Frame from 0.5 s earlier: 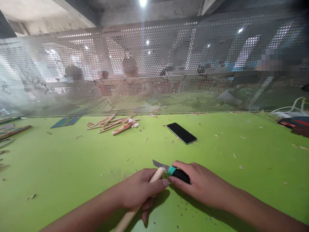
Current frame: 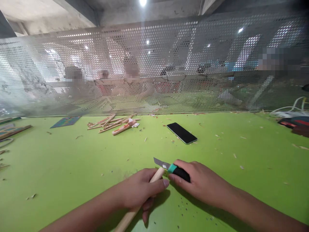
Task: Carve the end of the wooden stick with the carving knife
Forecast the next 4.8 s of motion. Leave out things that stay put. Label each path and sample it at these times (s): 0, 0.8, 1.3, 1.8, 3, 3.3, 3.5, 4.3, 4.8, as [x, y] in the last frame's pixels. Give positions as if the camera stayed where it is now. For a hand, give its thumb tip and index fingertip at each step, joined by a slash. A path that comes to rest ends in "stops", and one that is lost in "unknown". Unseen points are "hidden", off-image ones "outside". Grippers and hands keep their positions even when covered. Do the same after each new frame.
carving knife with black and teal handle: [173, 169] [174, 171] [173, 170] [173, 170] [174, 180] [174, 180] [173, 182] [171, 177] [171, 178]
left hand: [171, 184]/[165, 188] [172, 185]/[164, 188] [172, 184]/[165, 189] [172, 184]/[164, 188] [178, 195]/[165, 195] [175, 190]/[164, 192] [175, 191]/[164, 189] [172, 183]/[156, 189] [173, 186]/[157, 190]
right hand: [169, 174]/[179, 178] [168, 175]/[178, 181] [169, 176]/[178, 181] [169, 176]/[178, 182] [169, 189]/[177, 191] [169, 188]/[176, 193] [169, 189]/[176, 193] [168, 186]/[176, 186] [169, 187]/[175, 188]

